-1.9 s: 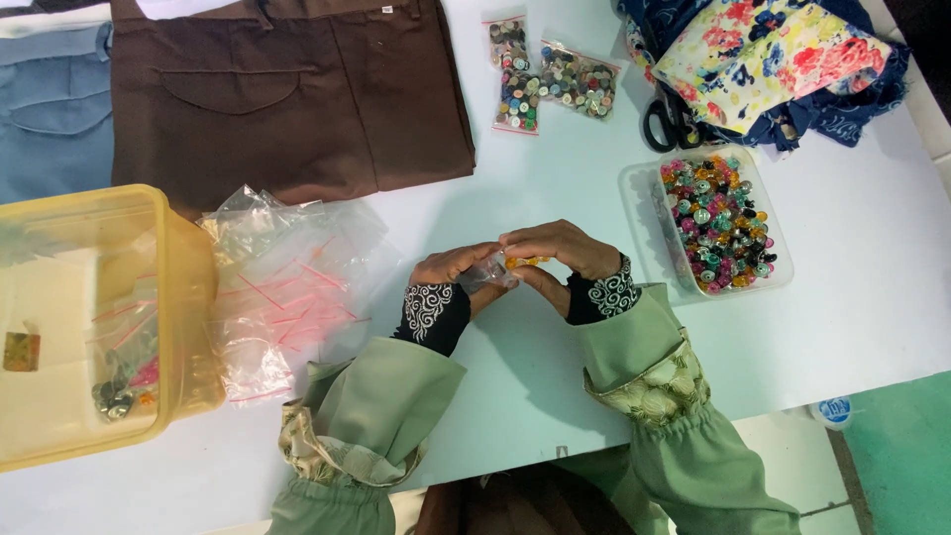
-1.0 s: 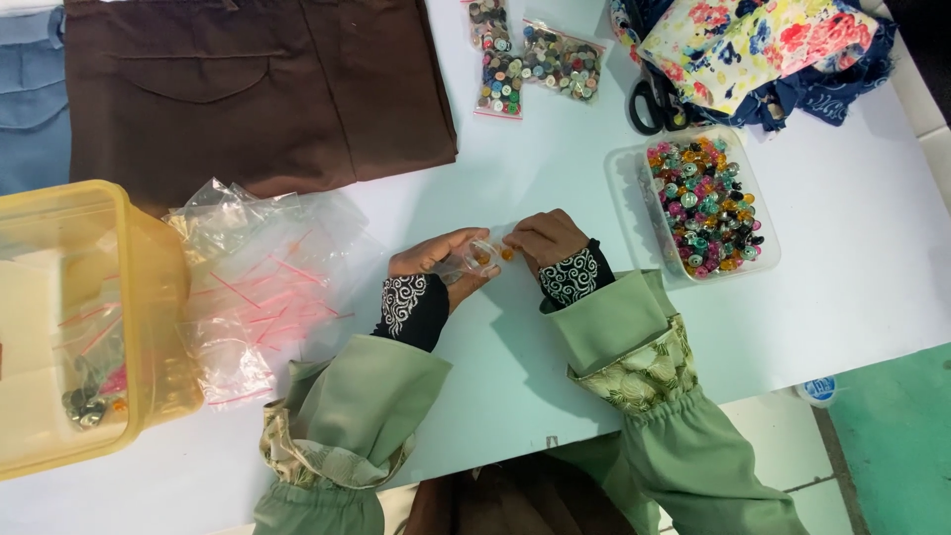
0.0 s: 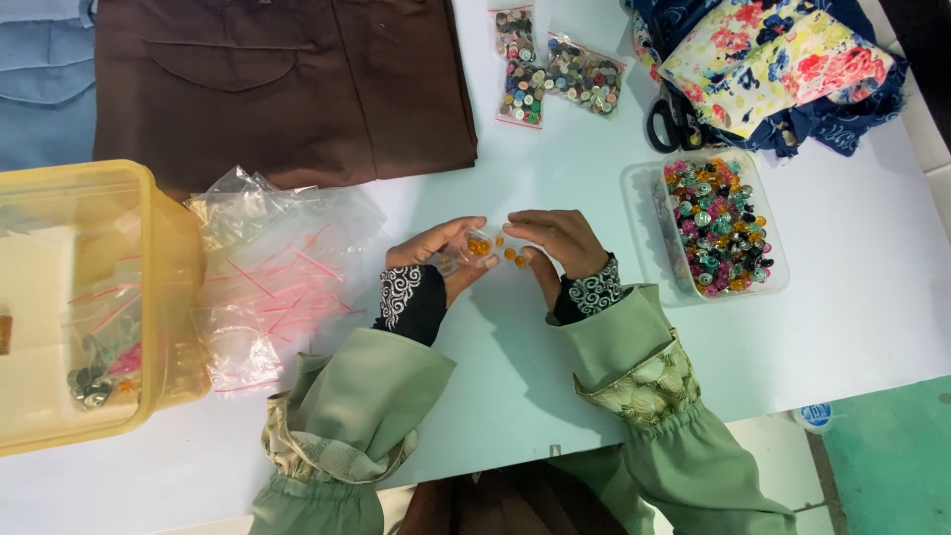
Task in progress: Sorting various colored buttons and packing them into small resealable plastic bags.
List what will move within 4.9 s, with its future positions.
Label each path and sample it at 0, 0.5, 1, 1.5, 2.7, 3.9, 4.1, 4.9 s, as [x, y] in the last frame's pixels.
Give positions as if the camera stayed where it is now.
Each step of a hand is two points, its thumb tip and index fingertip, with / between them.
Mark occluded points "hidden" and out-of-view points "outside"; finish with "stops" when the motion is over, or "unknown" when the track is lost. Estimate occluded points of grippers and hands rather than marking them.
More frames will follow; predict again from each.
small clear zip bag: [470, 248] [466, 253] [489, 269] [487, 257] [510, 252] [508, 251] [504, 247] [507, 241]
orange buttons: [477, 245] [461, 256] [469, 278] hidden [508, 270] [507, 262] [508, 261] [513, 255]
orange buttons: [478, 247] [474, 263] [470, 278] hidden [509, 271] [508, 263] [509, 261] [513, 255]
left hand: [479, 282]/[476, 221] [485, 274]/[474, 213] [522, 282]/[514, 240] [523, 278]/[517, 245] [524, 289]/[516, 249] [492, 259]/[495, 231] [481, 254]/[490, 235] [479, 244]/[489, 219]
right hand: [514, 248]/[508, 228] [499, 258]/[500, 256] [528, 269]/[505, 246] [496, 261]/[492, 237] [537, 219]/[537, 224] [523, 233]/[524, 236] [517, 238]/[514, 235] [520, 233]/[529, 206]

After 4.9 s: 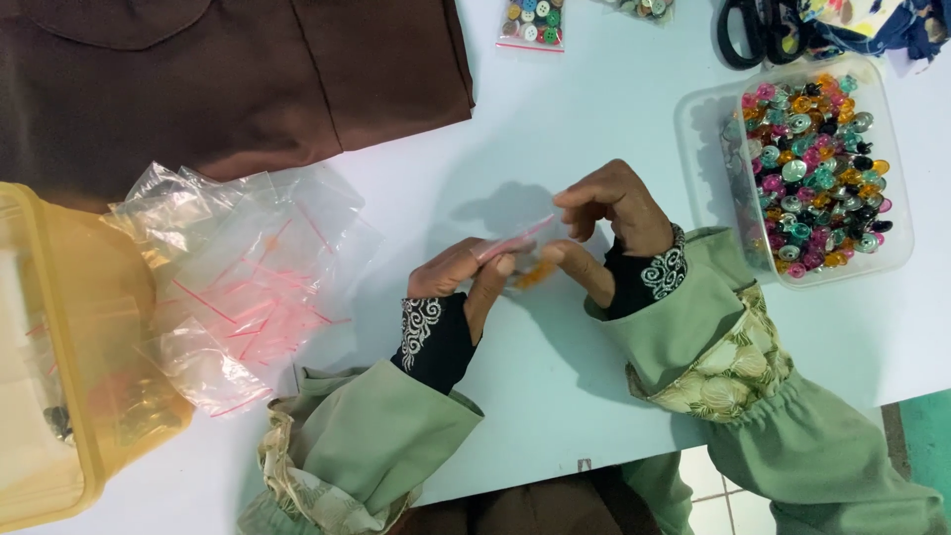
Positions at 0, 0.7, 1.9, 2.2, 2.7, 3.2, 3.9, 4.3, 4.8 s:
small clear zip bag: [525, 256] [509, 276] [77, 418] hidden hidden hidden hidden hidden outside
yellow plastic container: [62, 354] [62, 354] [62, 354] [62, 354] [62, 354] [55, 319] [66, 303] [76, 298] [56, 308]
orange buttons: [533, 275] [510, 292] hidden hidden hidden hidden hidden hidden outside
orange buttons: [533, 275] [510, 292] hidden hidden hidden hidden hidden hidden outside
left hand: [488, 264]/[500, 224] [498, 263]/[507, 245] outside [40, 340]/outside [90, 336]/[115, 316] [165, 341]/[174, 313] [75, 327]/[93, 308] outside outside/[8, 486]
right hand: [542, 246]/[553, 205] [538, 244]/[530, 241] [221, 342]/[218, 320] [99, 361]/[26, 312] [111, 346]/[68, 330] [25, 277]/[43, 279] [55, 259]/[76, 265] [67, 256]/[87, 260] [59, 262]/[82, 269]

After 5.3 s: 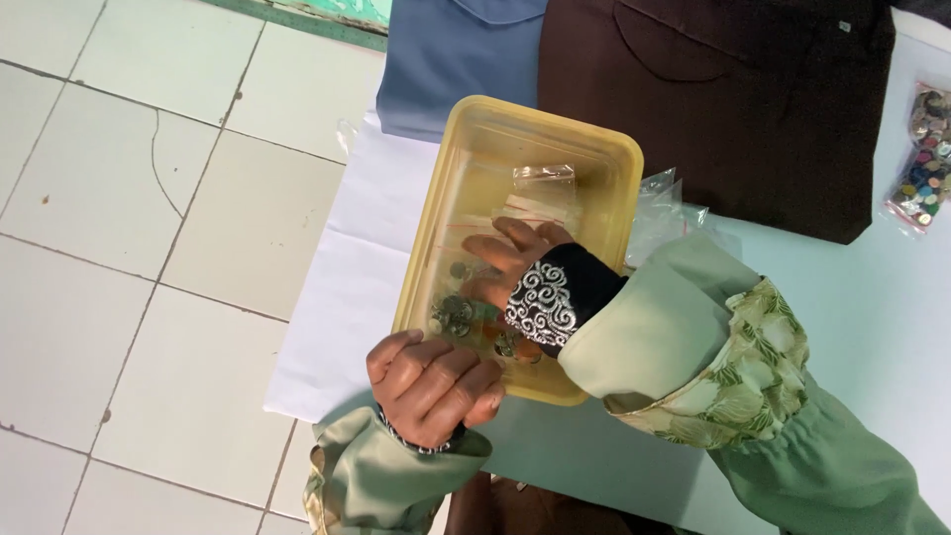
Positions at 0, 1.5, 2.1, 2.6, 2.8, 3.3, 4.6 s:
small clear zip bag: hidden [527, 304] [535, 276] [547, 284] [552, 287] [567, 295] hidden
yellow plastic container: [516, 250] [523, 259] [516, 263] [522, 267] [520, 273] [509, 274] [887, 478]
orange buttons: hidden [527, 317] [534, 290] [545, 297] [549, 300] [562, 309] hidden
orange buttons: hidden [527, 317] [534, 290] [545, 297] [549, 300] [562, 309] hidden
left hand: [489, 384]/[493, 370] [473, 386]/[484, 366] [468, 394]/[487, 373] [483, 404]/[488, 377] [487, 427]/[483, 387] [474, 425]/[460, 373] [945, 508]/outside
right hand: [496, 313]/[472, 282] [541, 298]/[528, 249] [539, 221]/[525, 235] [509, 319]/[488, 299] [513, 320]/[499, 299] [753, 379]/[745, 375] outside

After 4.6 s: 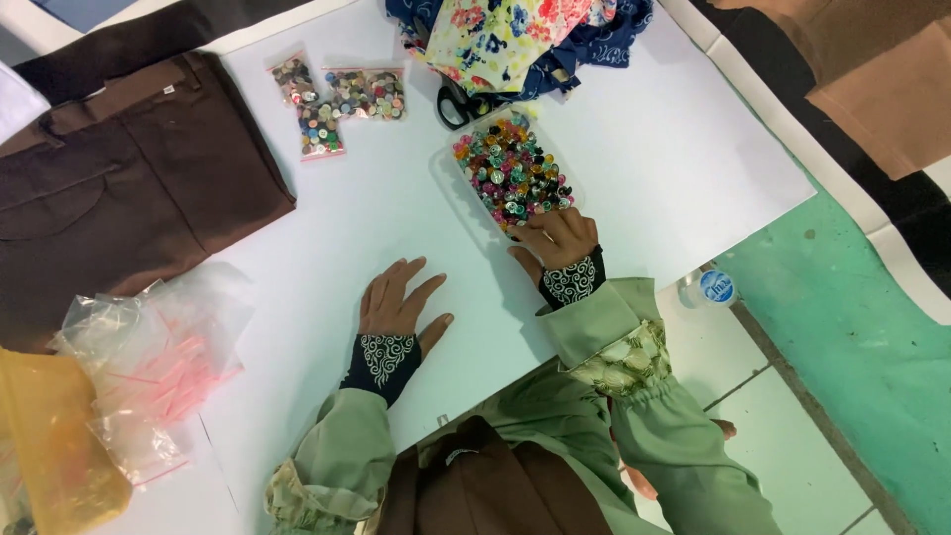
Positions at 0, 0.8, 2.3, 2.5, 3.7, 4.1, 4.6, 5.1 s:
clear tub of colored buttons: [514, 171] [508, 193] [509, 214] stops
teal button: hidden hidden hidden hidden hidden [379, 285] [384, 292] [356, 294]
left hand: [447, 313]/[439, 281] [444, 315]/[439, 293] [469, 232]/[453, 204] [496, 197]/[495, 179] [462, 210]/[464, 201] [357, 297]/[349, 273] [350, 294]/[331, 267] [348, 284]/[335, 275]
right hand: [515, 240]/[512, 230] [504, 257]/[506, 257] [507, 225]/[510, 211] [498, 223]/[507, 202] [480, 234]/[494, 219] [384, 288]/[372, 281] [389, 292]/[379, 285] [359, 289]/[351, 287]

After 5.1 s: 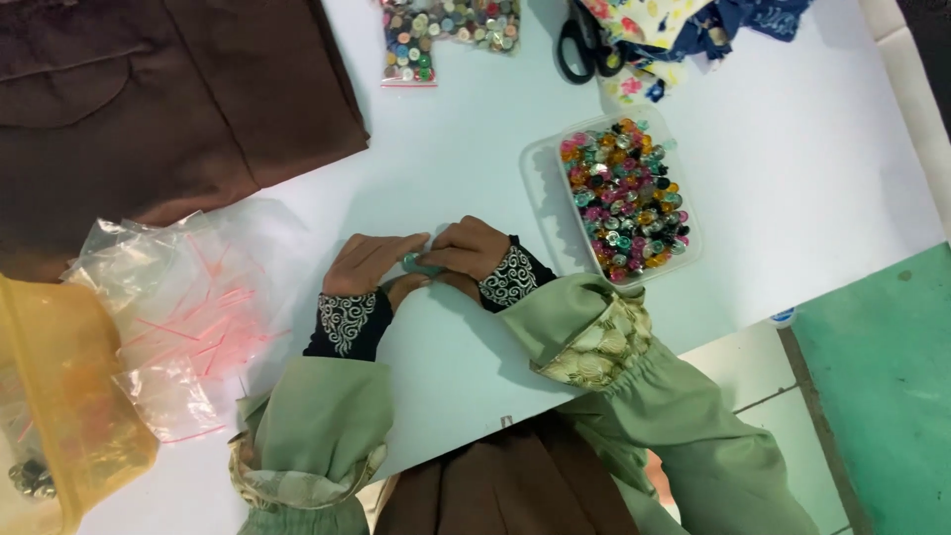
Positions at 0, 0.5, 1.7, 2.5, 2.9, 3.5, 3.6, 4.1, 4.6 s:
left hand: [430, 262]/[415, 249] [490, 276]/[473, 234] [585, 200]/[572, 193] [414, 243]/[413, 236] [431, 273]/[425, 239] [430, 274]/[416, 232] [431, 274]/[416, 233] [430, 277]/[421, 235] [435, 265]/[413, 237]
right hand: [427, 260]/[418, 255] [534, 262]/[534, 242] [579, 224]/[581, 207] [436, 252]/[430, 242] [450, 239]/[436, 238] [449, 241]/[443, 239] [452, 239]/[443, 239] [429, 260]/[437, 255] [435, 274]/[436, 261]

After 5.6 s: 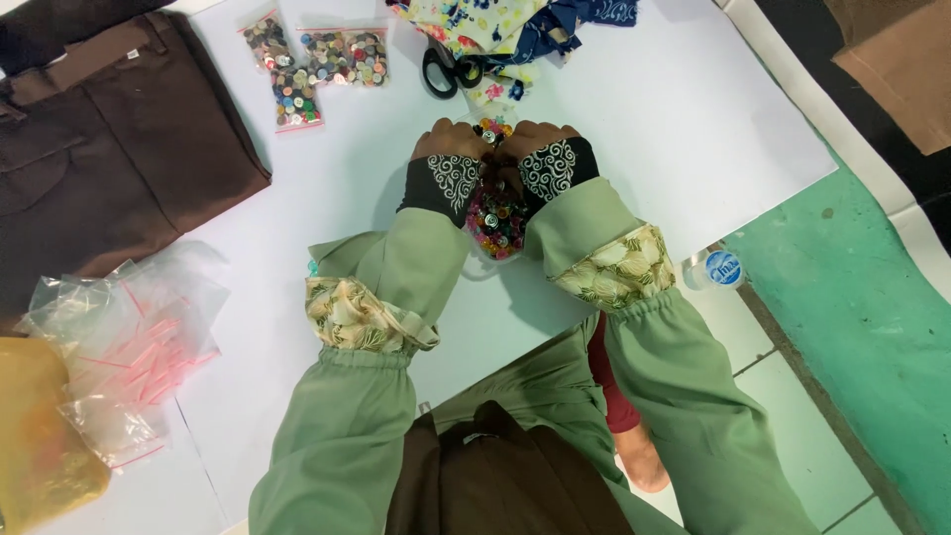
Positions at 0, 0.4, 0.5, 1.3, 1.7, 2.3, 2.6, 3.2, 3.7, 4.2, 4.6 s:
teal button: hidden hidden hidden [393, 170] [288, 245] stops
left hand: [488, 166]/[478, 152] [484, 162]/[470, 157] [478, 148]/[466, 153] [392, 176]/[387, 164] [289, 253]/[281, 244] [279, 249]/[283, 245] [272, 245]/[284, 247] [279, 242]/[285, 241] stops
right hand: [501, 167]/[502, 159] [508, 140]/[509, 151] [502, 157]/[503, 152] [483, 166]/[483, 159] [355, 240]/[349, 223] [371, 227]/[361, 223] [361, 230]/[348, 228] [349, 240]/[341, 237] [335, 263]/[325, 247] [338, 266]/[323, 245] [349, 248]/[345, 245]

